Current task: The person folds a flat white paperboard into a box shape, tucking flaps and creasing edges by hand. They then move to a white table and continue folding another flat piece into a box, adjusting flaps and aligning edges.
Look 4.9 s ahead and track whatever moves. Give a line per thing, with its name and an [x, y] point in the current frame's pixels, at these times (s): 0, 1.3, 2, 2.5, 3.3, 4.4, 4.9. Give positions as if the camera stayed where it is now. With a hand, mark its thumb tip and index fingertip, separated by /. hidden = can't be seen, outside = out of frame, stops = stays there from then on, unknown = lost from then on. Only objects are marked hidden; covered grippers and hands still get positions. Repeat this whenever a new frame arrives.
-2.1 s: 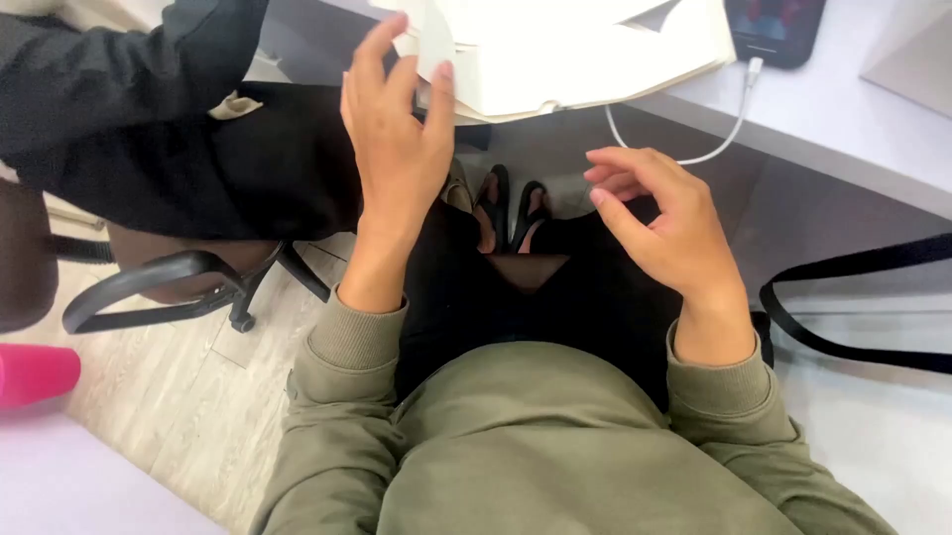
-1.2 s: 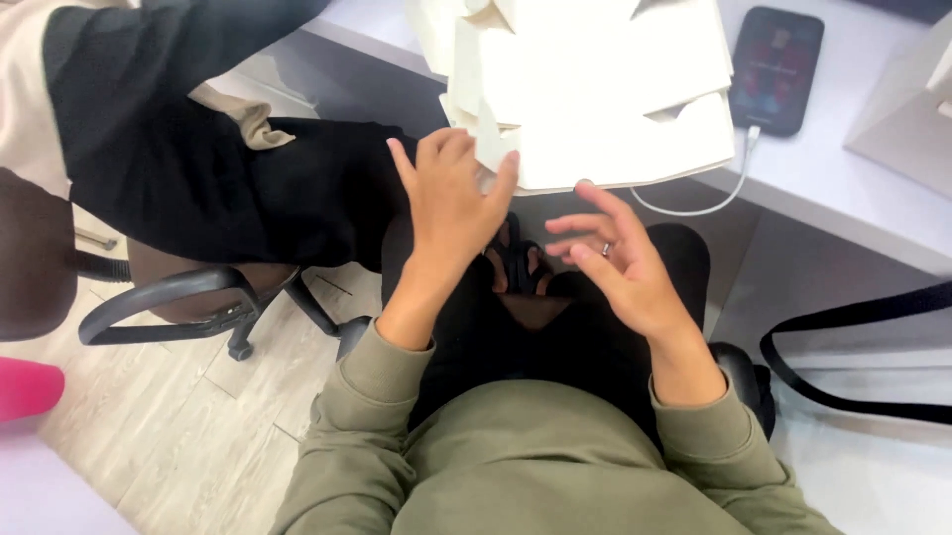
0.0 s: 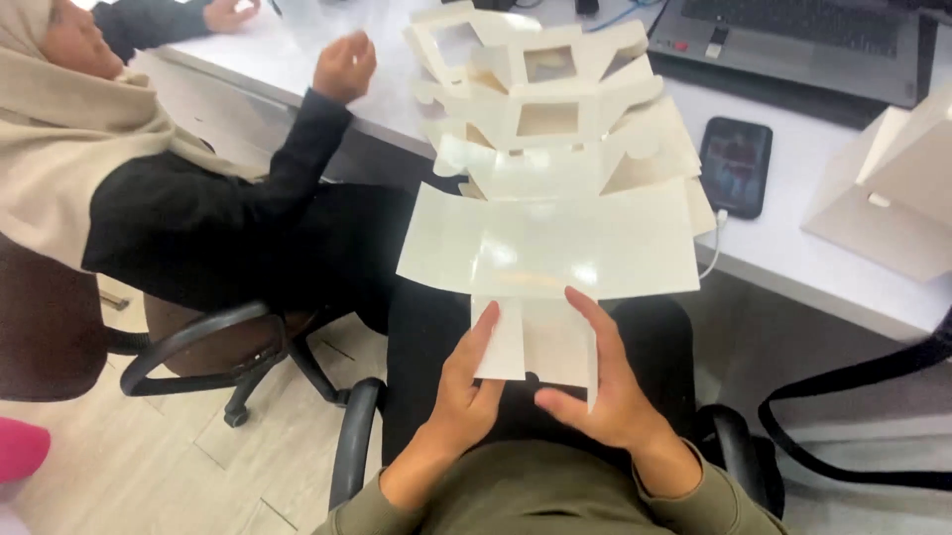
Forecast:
white die-cut paperboard box blank: [544, 205] [553, 194] [565, 221] [527, 219] [529, 238] [552, 237] [531, 245]
left hand: [501, 360]/[491, 309] [534, 356]/[556, 334] [508, 341]/[534, 315] [421, 343]/[439, 297] [471, 351]/[448, 326] [481, 354]/[497, 328] [481, 387]/[498, 355]
right hand: [539, 397]/[573, 296] [582, 341]/[580, 294] [599, 332]/[570, 302] [569, 329]/[539, 302] [572, 377]/[558, 315] [626, 354]/[597, 333] [612, 371]/[582, 355]

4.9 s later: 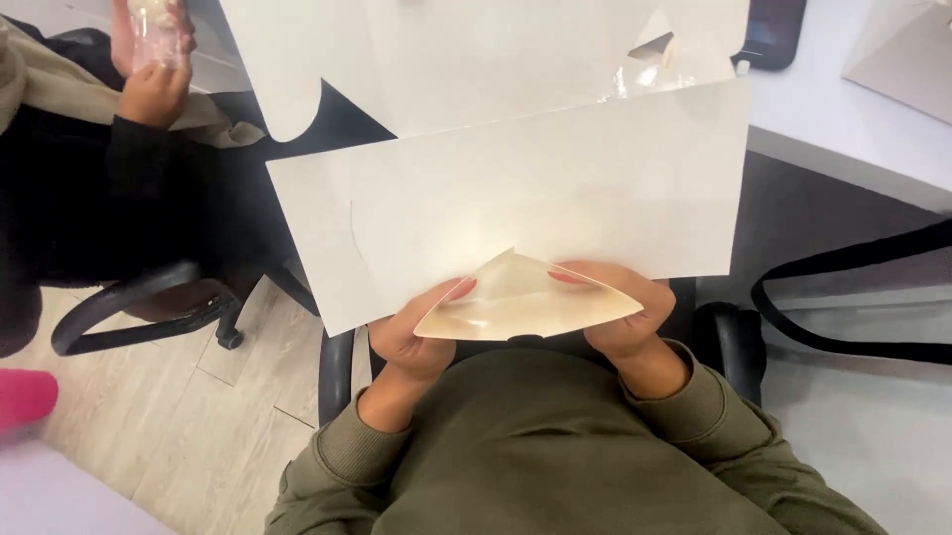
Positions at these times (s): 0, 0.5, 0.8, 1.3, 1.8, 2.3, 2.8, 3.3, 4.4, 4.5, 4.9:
white die-cut paperboard box blank: [498, 141] [447, 158] [449, 167] [490, 162] [538, 155] [494, 137] [435, 146] [438, 135] [483, 130] [484, 132] [457, 144]
left hand: [452, 322]/[471, 279] [430, 309]/[418, 286] [432, 315]/[424, 366] [457, 318]/[444, 297] [486, 305]/[474, 277] [457, 320]/[442, 279] [416, 275]/[460, 280] [404, 283]/[438, 291] [417, 277]/[444, 293] [415, 278]/[442, 295] [405, 284]/[431, 300]
right hand: [602, 288]/[567, 272] [560, 250]/[572, 232] [579, 235]/[585, 261] [584, 224]/[586, 249] [607, 252]/[604, 268] [609, 252]/[604, 269] [595, 250]/[590, 269] [603, 260]/[594, 281] [572, 255]/[549, 289] [567, 258]/[544, 293] [545, 266]/[525, 308]

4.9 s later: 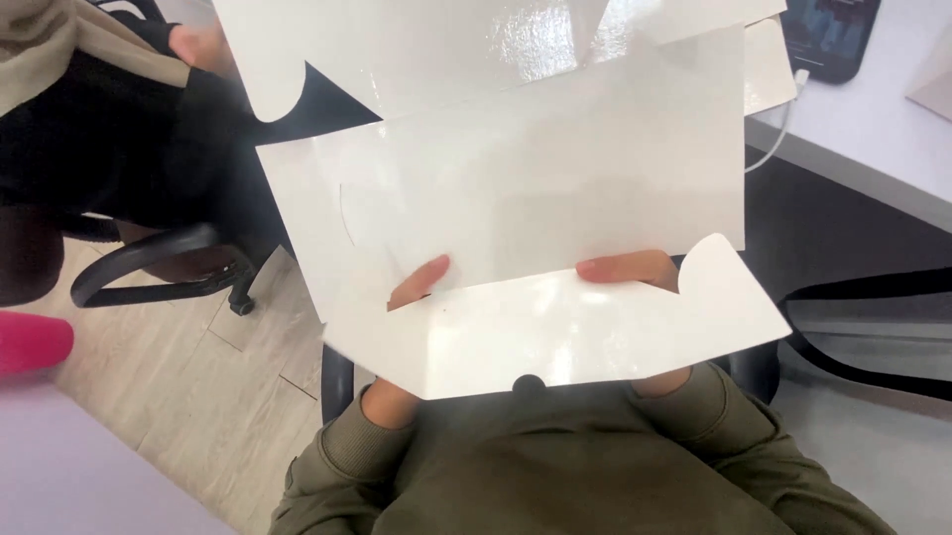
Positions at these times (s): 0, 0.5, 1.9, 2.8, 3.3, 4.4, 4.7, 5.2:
white die-cut paperboard box blank: [494, 134] [467, 140] [521, 153] [493, 148] [538, 143] [465, 160] [466, 142] [528, 132]
left hand: [425, 270]/[449, 289] [442, 258]/[471, 286] [495, 281]/[517, 294] [485, 307]/[496, 333] [474, 269]/[455, 259] [455, 299]/[417, 274] [478, 304]/[457, 292] [514, 296]/[498, 285]
right hand: [576, 269]/[550, 310] [570, 254]/[546, 276] [614, 303]/[604, 289] [595, 283]/[596, 287] [635, 318]/[615, 294] [557, 272]/[574, 257] [561, 280]/[580, 259] [595, 289]/[613, 271]

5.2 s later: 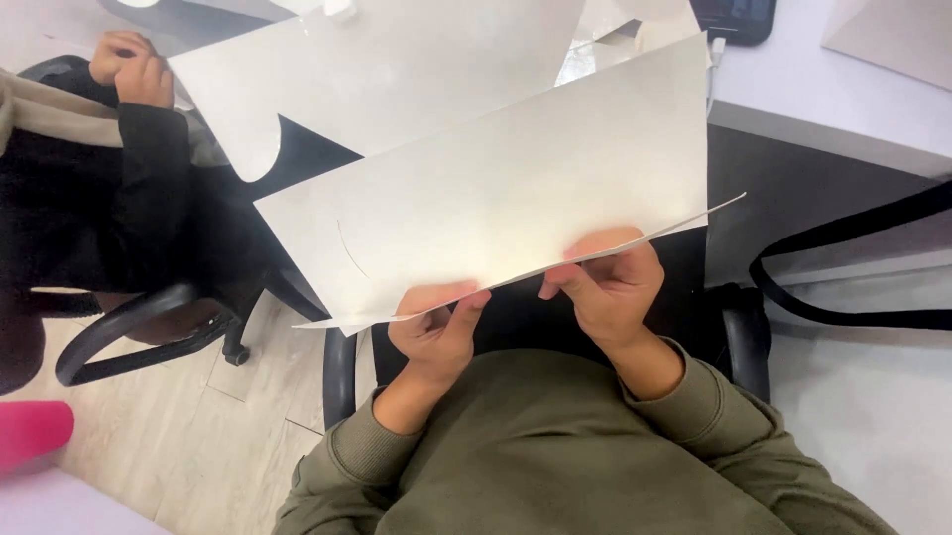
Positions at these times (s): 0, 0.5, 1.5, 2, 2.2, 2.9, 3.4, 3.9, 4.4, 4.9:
white die-cut paperboard box blank: [464, 137] [440, 153] [415, 141] [485, 123] [489, 134] [412, 147] [382, 152] [444, 106] [483, 103] [411, 120]
left hand: [483, 296]/[465, 289] [471, 299]/[441, 273] [442, 290]/[436, 289] [408, 313]/[471, 286] [433, 312]/[480, 285] [398, 318]/[440, 284] [413, 310]/[421, 267] [429, 276]/[426, 232] [428, 262]/[425, 217] [393, 283]/[267, 297]
right hand: [553, 275]/[568, 255] [544, 273]/[573, 239] [524, 258]/[533, 249] [607, 264]/[581, 260] [639, 268]/[578, 266] [569, 244]/[537, 250] [521, 239]/[522, 216] [555, 252]/[589, 208] [548, 247]/[599, 194] [528, 237]/[567, 159]

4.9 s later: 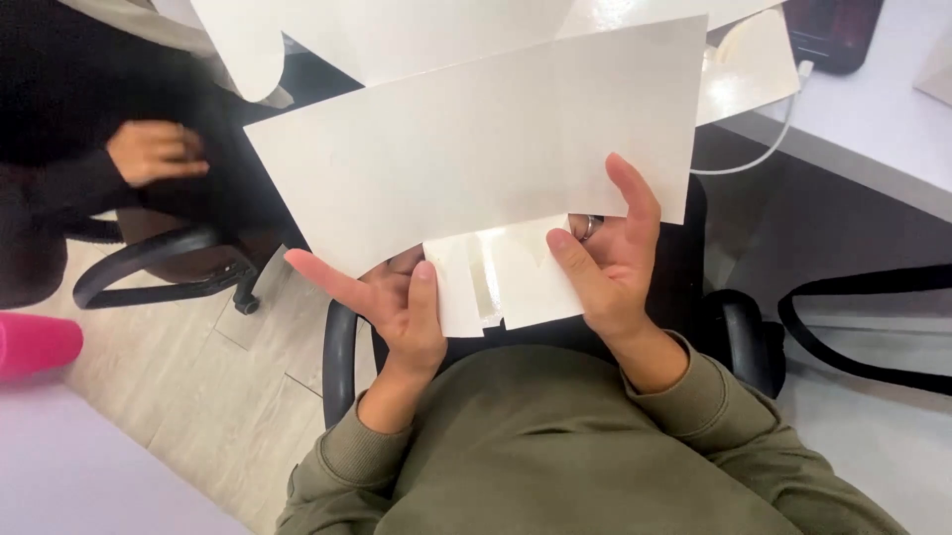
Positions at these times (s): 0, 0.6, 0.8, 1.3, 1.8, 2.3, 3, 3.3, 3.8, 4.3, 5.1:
white die-cut paperboard box blank: [469, 97] [440, 113] [460, 118] [536, 101] [536, 99] [454, 111] [446, 127] [476, 121] [510, 123] [288, 136] [368, 98]
left hand: [421, 261]/[296, 256] [397, 281]/[317, 237] [395, 290]/[399, 222] [448, 253]/[467, 195] [445, 260]/[456, 198] [435, 310]/[441, 269] [377, 330]/[349, 244] [421, 317]/[364, 214] [476, 252]/[398, 173] [316, 285]/[327, 198] [387, 288]/[405, 237]
right hand: [566, 236]/[623, 163] [557, 223]/[658, 160] [566, 242]/[597, 203] [615, 276]/[582, 256] [624, 264]/[709, 245] [617, 277]/[553, 237] [490, 315]/[531, 215] [492, 295]/[548, 206] [579, 275]/[605, 223] [539, 275]/[533, 268] [474, 329]/[456, 294]

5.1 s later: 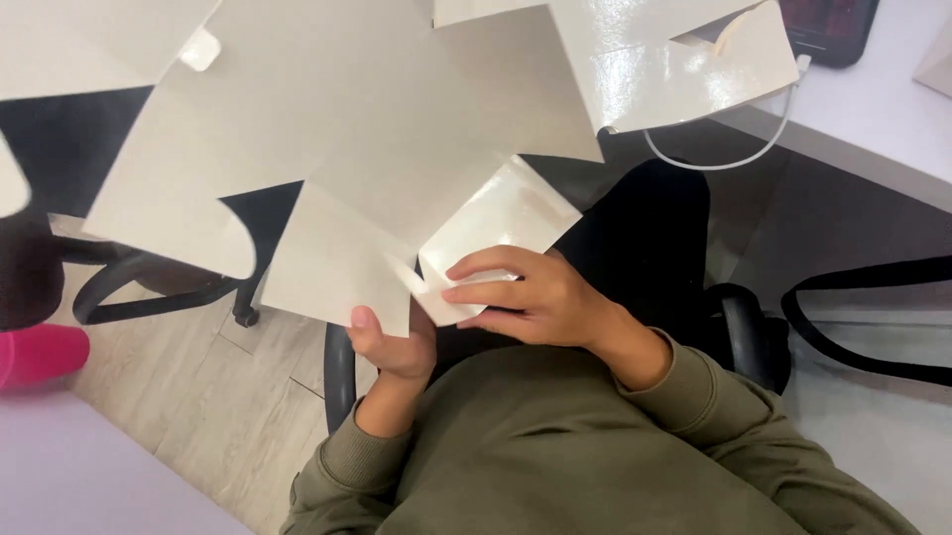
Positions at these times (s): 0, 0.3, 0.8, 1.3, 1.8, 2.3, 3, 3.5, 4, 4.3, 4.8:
white die-cut paperboard box blank: [357, 104] [441, 94] [436, 83] [331, 110] [330, 98] [433, 70] [511, 75] [469, 75] [436, 84] [466, 86] [551, 80]
left hand: [381, 294]/[398, 242] [433, 263]/[456, 245] [455, 247]/[446, 214] [444, 259]/[414, 212] [401, 262]/[355, 222] [406, 256]/[399, 207] [457, 256]/[480, 235] [448, 277]/[443, 245] [433, 293]/[426, 266] [443, 294]/[439, 268] [484, 275]/[489, 248]
right hand: [469, 332]/[451, 298] [520, 278]/[520, 257] [566, 271]/[549, 250] [497, 286]/[496, 262] [490, 274]/[471, 260] [498, 295]/[473, 271] [515, 286]/[489, 258] [485, 287]/[461, 260] [465, 297]/[438, 267] [505, 296]/[469, 264] [524, 291]/[501, 261]

